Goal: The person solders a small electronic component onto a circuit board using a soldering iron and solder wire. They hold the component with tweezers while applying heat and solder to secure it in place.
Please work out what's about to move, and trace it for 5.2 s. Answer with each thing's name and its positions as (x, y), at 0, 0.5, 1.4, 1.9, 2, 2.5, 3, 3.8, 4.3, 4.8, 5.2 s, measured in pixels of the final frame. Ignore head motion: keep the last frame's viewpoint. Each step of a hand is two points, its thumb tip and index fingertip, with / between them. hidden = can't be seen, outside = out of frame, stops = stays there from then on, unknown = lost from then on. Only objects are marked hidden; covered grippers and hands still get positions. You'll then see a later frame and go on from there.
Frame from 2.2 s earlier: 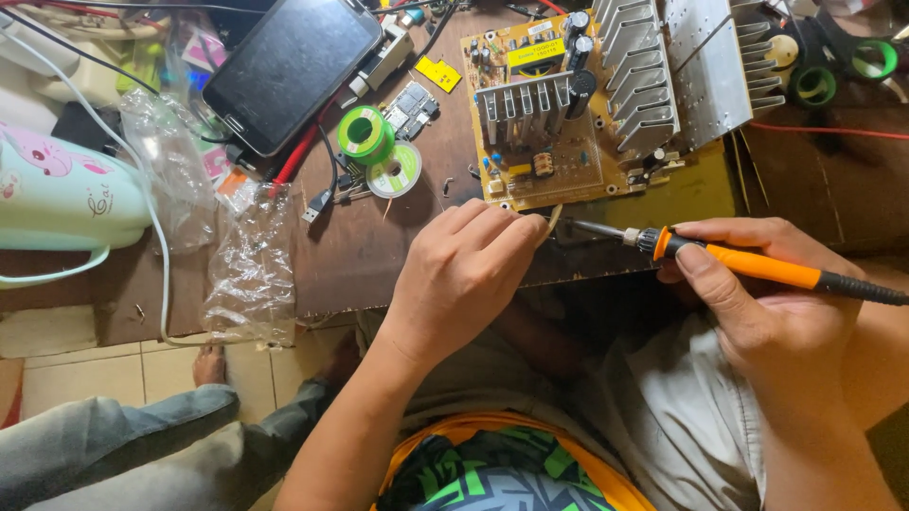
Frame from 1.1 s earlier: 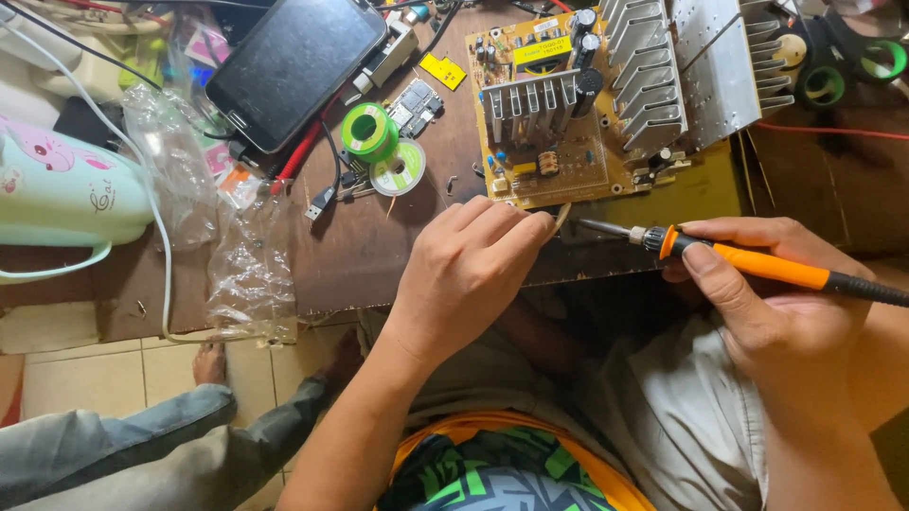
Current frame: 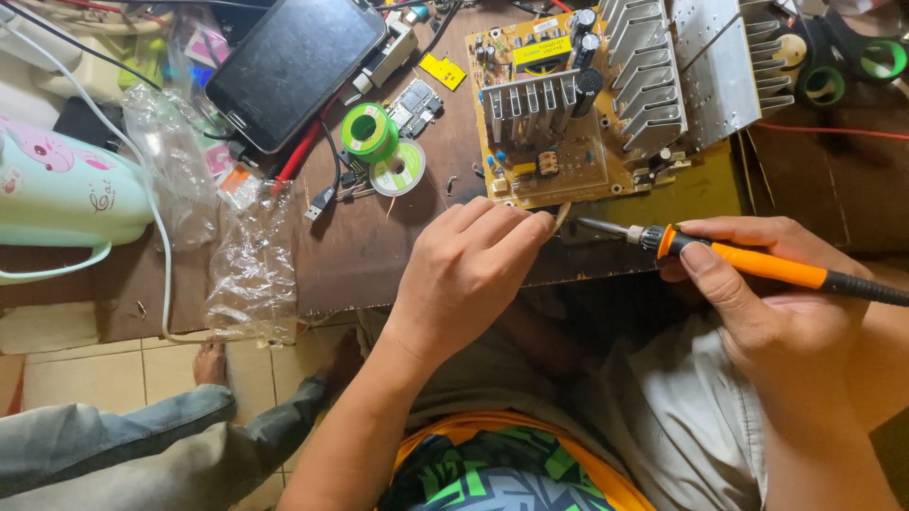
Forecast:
orange and black soldering iron: (727, 254) (727, 255) (750, 261) (767, 260) (779, 262) (818, 273) outside outside outside (872, 167) (833, 131)
left hand: (540, 218)/(531, 237) (543, 219)/(533, 237) (533, 242)/(538, 242) (512, 226)/(511, 225) (513, 221)/(510, 221) (491, 202)/(491, 205) (471, 195)/(462, 204) (476, 208)/(470, 213) (503, 235)/(501, 217) (472, 218)/(488, 201) (479, 222)/(497, 195)
right hand: (685, 243)/(694, 224) (686, 245)/(694, 224) (723, 243)/(723, 227) (746, 245)/(745, 228) (757, 247)/(755, 228) (795, 257)/(791, 238) (901, 254)/(872, 229) outside outside (800, 183)/(820, 164) (742, 164)/(787, 136)

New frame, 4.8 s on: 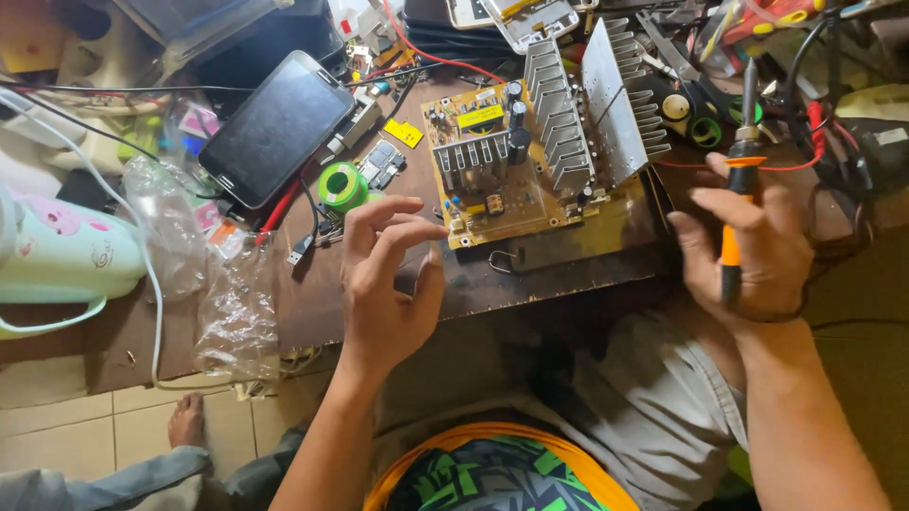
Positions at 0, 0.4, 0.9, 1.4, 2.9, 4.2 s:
orange and black soldering iron: (739, 192) (714, 165) (749, 199) (756, 305) (673, 316) (587, 263)
metal tweezers: (658, 199) (658, 190) (671, 178) (623, 259) (429, 261) (453, 294)
left hand: (431, 251)/(442, 236) (437, 254)/(449, 231) (437, 286)/(443, 249) (500, 291)/(487, 221) (467, 255)/(431, 253) (485, 283)/(447, 290)
right hand: (693, 207)/(702, 191) (654, 195)/(681, 171) (703, 188)/(711, 184) (638, 270)/(673, 293) (613, 324)/(636, 321) (523, 281)/(547, 269)

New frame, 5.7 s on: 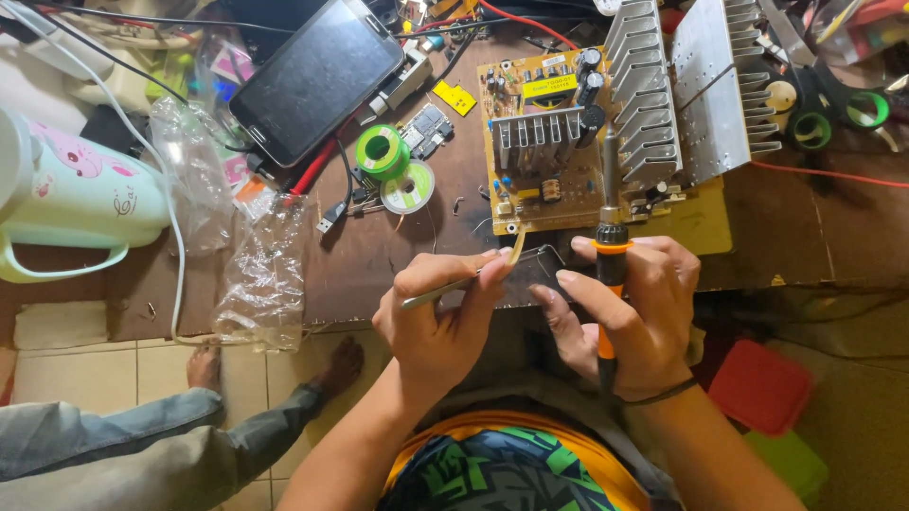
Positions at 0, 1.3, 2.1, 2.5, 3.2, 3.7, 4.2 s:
orange and black soldering iron: (611, 281) (597, 281) (817, 336) (775, 331) (755, 254) (734, 251) (726, 242)
metal tweezers: (462, 284) (449, 255) (531, 191) (577, 194) (556, 210) (568, 216) (583, 214)
small black component with bent wire leads: (557, 257) (558, 263) hidden hidden hidden (624, 167) (628, 163)
left hand: (503, 268)/(466, 273) (475, 249)/(441, 252) (586, 172)/(547, 175) (614, 159)/(583, 175) (596, 165)/(581, 177) (604, 163)/(594, 173) (612, 159)/(599, 176)
right hand: (543, 284)/(570, 280) (561, 266)/(553, 290) (817, 370)/(789, 316) (756, 336)/(763, 304) (740, 249)/(724, 228) (708, 239)/(697, 222) (696, 232)/(684, 212)

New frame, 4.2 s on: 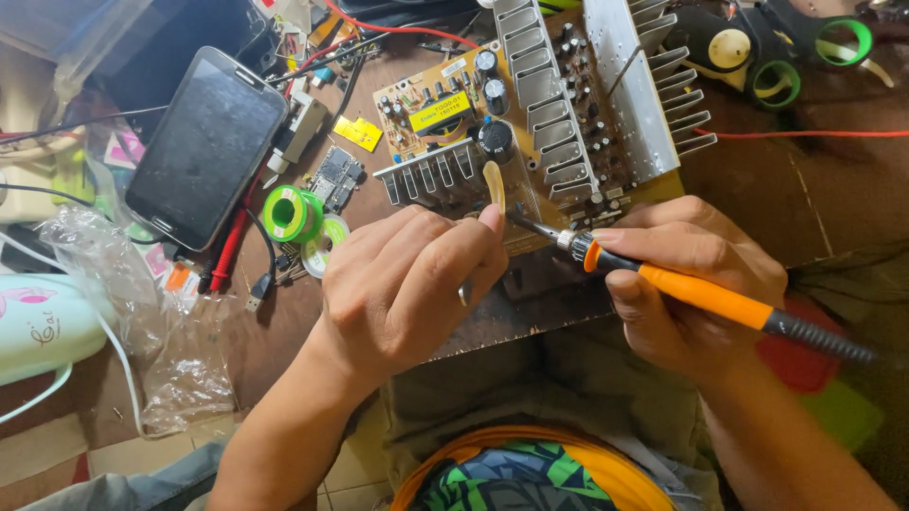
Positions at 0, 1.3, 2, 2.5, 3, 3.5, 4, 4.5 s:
orange and black soldering iron: (658, 277) (651, 277) (644, 274) (640, 276) (642, 276) (639, 276) (631, 274) (632, 273)
metal tweezers: (466, 291) (478, 228) (497, 225) (491, 225) (485, 225) (484, 223) (480, 225) (476, 222)
left hand: (491, 215)/(476, 243) (491, 190)/(486, 218) (486, 188)/(490, 224) (490, 191)/(485, 222) (494, 190)/(482, 220) (496, 187)/(484, 218) (498, 191)/(484, 217) (489, 186)/(480, 216)
right hand: (618, 273)/(608, 241) (612, 264)/(601, 236) (604, 267)/(596, 235) (603, 264)/(592, 237) (600, 259)/(596, 239) (600, 259)/(594, 239) (590, 257)/(588, 235) (590, 256)/(588, 235)

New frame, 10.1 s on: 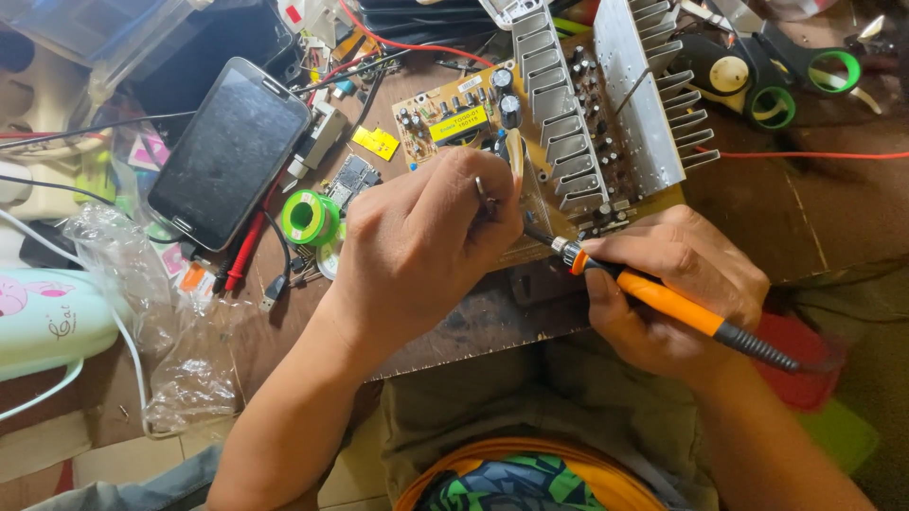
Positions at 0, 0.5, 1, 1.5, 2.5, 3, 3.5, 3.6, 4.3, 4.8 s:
orange and black soldering iron: (635, 285) (633, 287) (632, 288) (637, 291) (658, 290) (657, 291) (658, 288) (658, 289) (663, 290) (674, 292)
metal tweezers: (483, 194) (484, 196) (484, 196) (484, 196) (484, 195) (483, 194) (483, 193) (482, 192) (471, 202) (384, 289)
left hand: (510, 177)/(487, 202) (507, 177)/(487, 201) (506, 176)/(488, 201) (507, 178)/(488, 201) (508, 177)/(488, 201) (507, 176)/(487, 200) (508, 176)/(488, 199) (507, 174)/(487, 198) (508, 178)/(480, 195) (436, 281)/(391, 283)
right hand: (595, 269)/(593, 246) (592, 270)/(593, 250) (592, 274)/(593, 253) (598, 276)/(595, 256) (624, 269)/(616, 250) (624, 269)/(616, 250) (624, 269)/(616, 250) (625, 269)/(617, 250) (624, 269)/(619, 247) (641, 266)/(630, 253)

